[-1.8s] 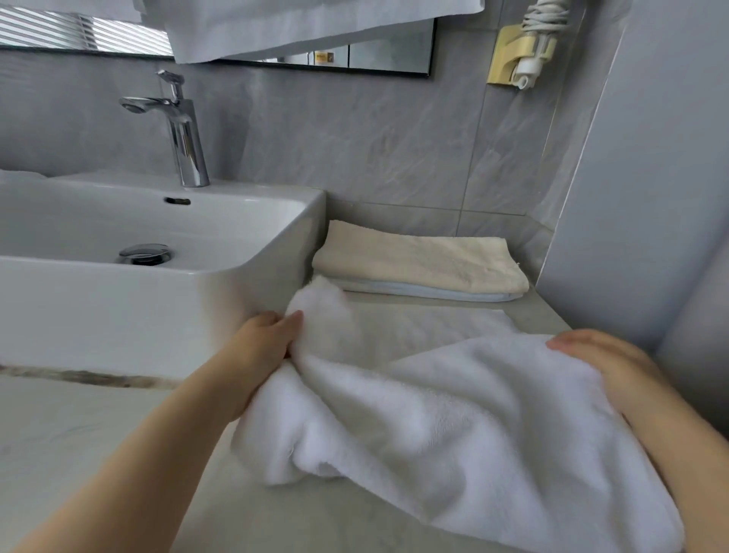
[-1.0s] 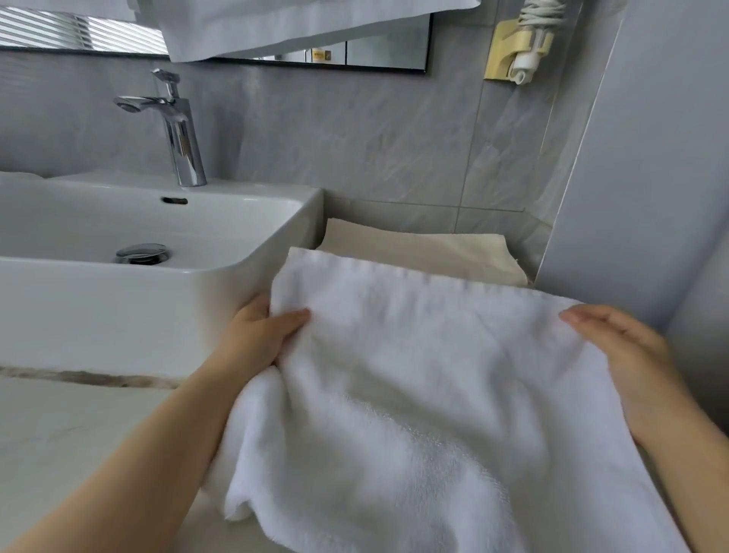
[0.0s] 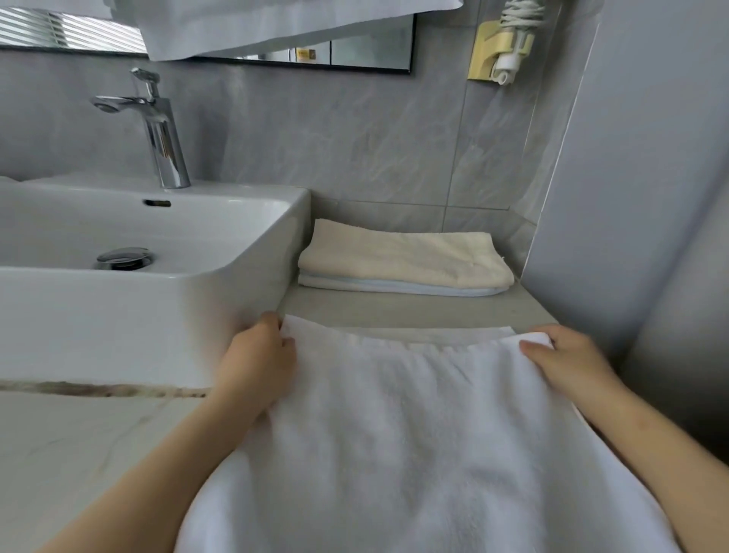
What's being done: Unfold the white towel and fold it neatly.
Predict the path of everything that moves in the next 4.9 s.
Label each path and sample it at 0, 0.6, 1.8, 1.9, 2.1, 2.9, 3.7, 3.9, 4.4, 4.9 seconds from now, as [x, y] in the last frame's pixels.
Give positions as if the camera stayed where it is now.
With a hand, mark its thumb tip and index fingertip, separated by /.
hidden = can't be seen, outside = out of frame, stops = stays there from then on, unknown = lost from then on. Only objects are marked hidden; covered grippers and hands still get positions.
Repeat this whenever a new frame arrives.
white terry towel: [416, 445] [437, 446] [423, 481] [425, 487] [428, 504] outside outside outside outside outside
left hand: [283, 332]/[276, 337] [305, 325]/[295, 337] [300, 341]/[302, 345] [300, 343]/[303, 346] [305, 350]/[305, 358] [264, 387]/[260, 397] [252, 396]/[250, 410] [220, 397]/[215, 415] [136, 487]/[144, 454] [152, 407]/[150, 430]
right hand: [521, 340]/[519, 341] [539, 314]/[539, 319] [526, 357]/[527, 356] [538, 358]/[538, 356] [538, 369]/[537, 368] [540, 458]/[560, 462] [559, 420]/[570, 420] [554, 433]/[568, 437] outside/[603, 510] [498, 444]/[514, 447]

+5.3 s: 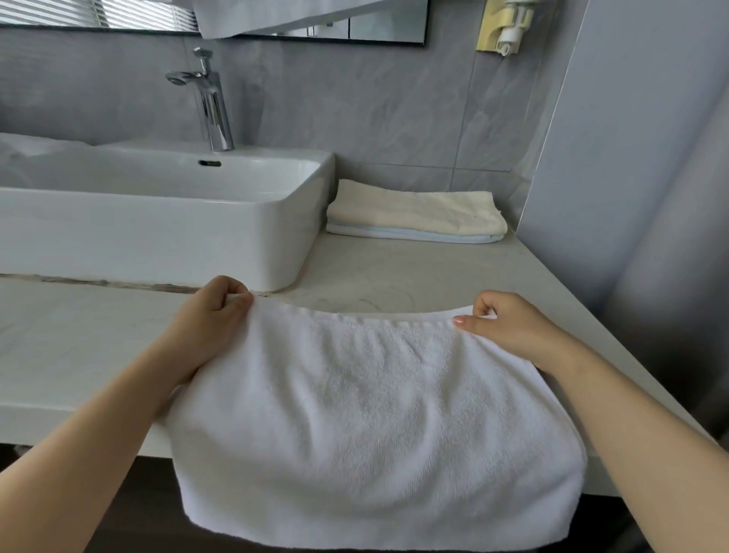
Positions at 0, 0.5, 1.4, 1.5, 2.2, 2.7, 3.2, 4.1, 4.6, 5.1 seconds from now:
white terry towel: [376, 424] [382, 422] [383, 405] [381, 412] [402, 380] [421, 357] [443, 338] [416, 301] [418, 311] [417, 308]
left hand: [246, 292]/[250, 301] [248, 291]/[249, 297] [226, 271]/[220, 279] [222, 269]/[219, 275] [258, 205]/[255, 205] [264, 172]/[265, 179] [311, 204]/[315, 211] [360, 287]/[354, 268] [366, 338]/[377, 296] [339, 370]/[362, 315]
right hand: [451, 318]/[479, 324] [472, 307]/[473, 314] [517, 283]/[540, 299] [521, 288]/[543, 299] [557, 236]/[573, 248] [591, 207]/[601, 208] [562, 235]/[563, 228] [481, 294]/[499, 272] [469, 347]/[460, 306] [471, 376]/[458, 326]

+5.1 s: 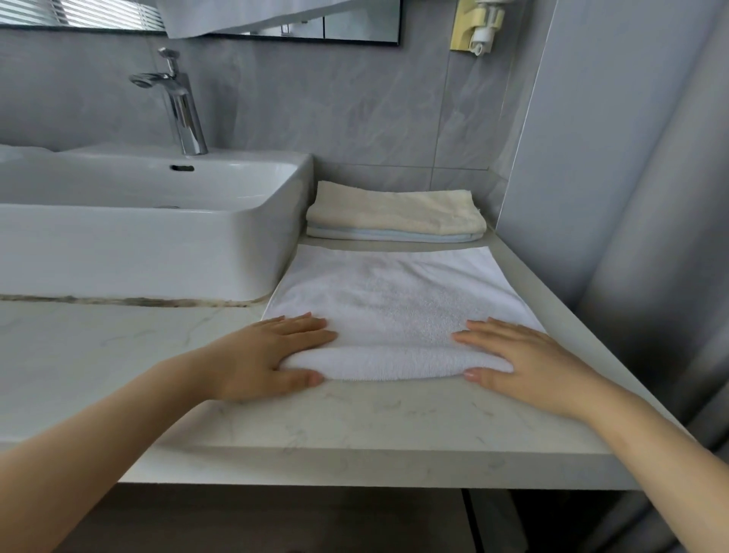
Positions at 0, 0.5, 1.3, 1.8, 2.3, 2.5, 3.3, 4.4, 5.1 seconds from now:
white terry towel: [399, 314] [400, 330] [404, 335] [410, 330] [415, 325] [417, 326] [413, 325] [404, 326] [397, 318]
left hand: [320, 384]/[343, 322] [289, 323]/[284, 319] [276, 284]/[289, 301] [298, 271]/[281, 281] [286, 275]/[281, 268] [302, 269]/[303, 264] [382, 299]/[379, 279] [326, 311]/[317, 287] [341, 308]/[333, 288]
right hand: [454, 381]/[440, 330] [515, 350]/[511, 331] [517, 307]/[511, 295] [505, 288]/[516, 301] [508, 290]/[530, 295] [495, 294]/[514, 303] [515, 265]/[519, 273] [478, 312]/[510, 295] [441, 316]/[456, 294]

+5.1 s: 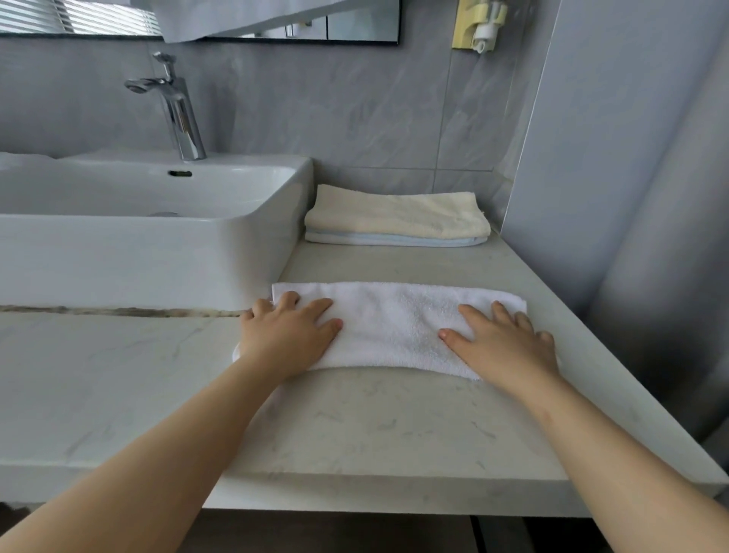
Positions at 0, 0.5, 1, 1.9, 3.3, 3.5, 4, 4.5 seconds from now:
white terry towel: [396, 327] [395, 312] [407, 232] [396, 212] [401, 207] [401, 210] [397, 210] [395, 210]
left hand: [337, 317]/[330, 296] [341, 300]/[338, 292] [356, 223]/[350, 221] [338, 200]/[326, 202] [343, 187]/[341, 189] [367, 215]/[359, 205] [377, 208]/[375, 202] [358, 210]/[355, 202]
right hand: [442, 325]/[458, 301] [447, 307]/[456, 314] [463, 241]/[473, 235] [451, 209]/[472, 202] [470, 204]/[483, 201] [468, 209]/[469, 203] [447, 198]/[447, 184] [434, 213]/[432, 204]

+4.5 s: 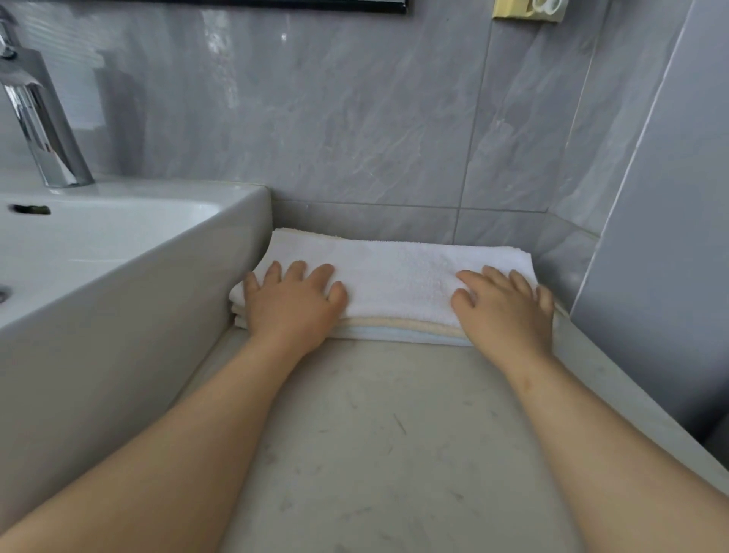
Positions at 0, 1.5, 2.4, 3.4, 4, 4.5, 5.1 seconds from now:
left hand: [332, 278]/[330, 260] outside unknown
right hand: [464, 286]/[458, 268] outside unknown

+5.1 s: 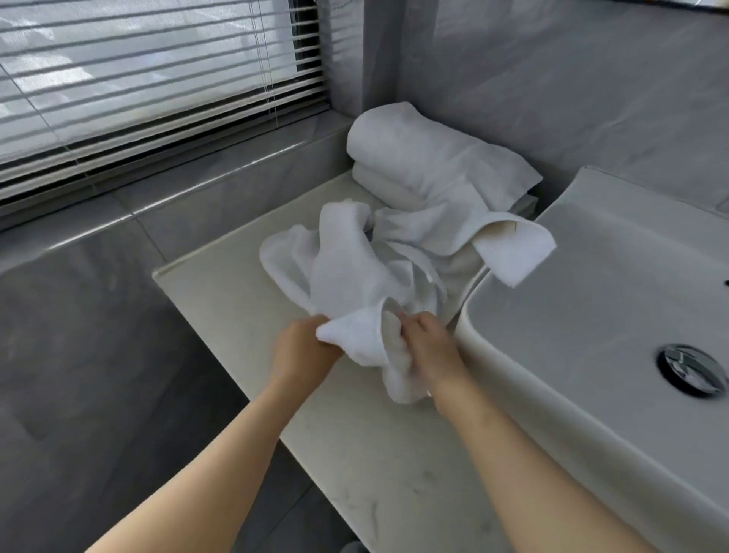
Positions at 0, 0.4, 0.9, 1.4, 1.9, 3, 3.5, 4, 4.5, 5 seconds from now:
white towel with textured border: [355, 291] [355, 340] [367, 373] [418, 521] outside outside outside outside outside outside
left hand: [326, 338]/[328, 351] [324, 358]/[326, 346] [367, 362]/[376, 355] [512, 506]/[498, 514] outside outside outside outside outside outside
right hand: [396, 310]/[394, 327] [422, 421]/[432, 408] [453, 460]/[459, 441] outside/[584, 550] outside unknown

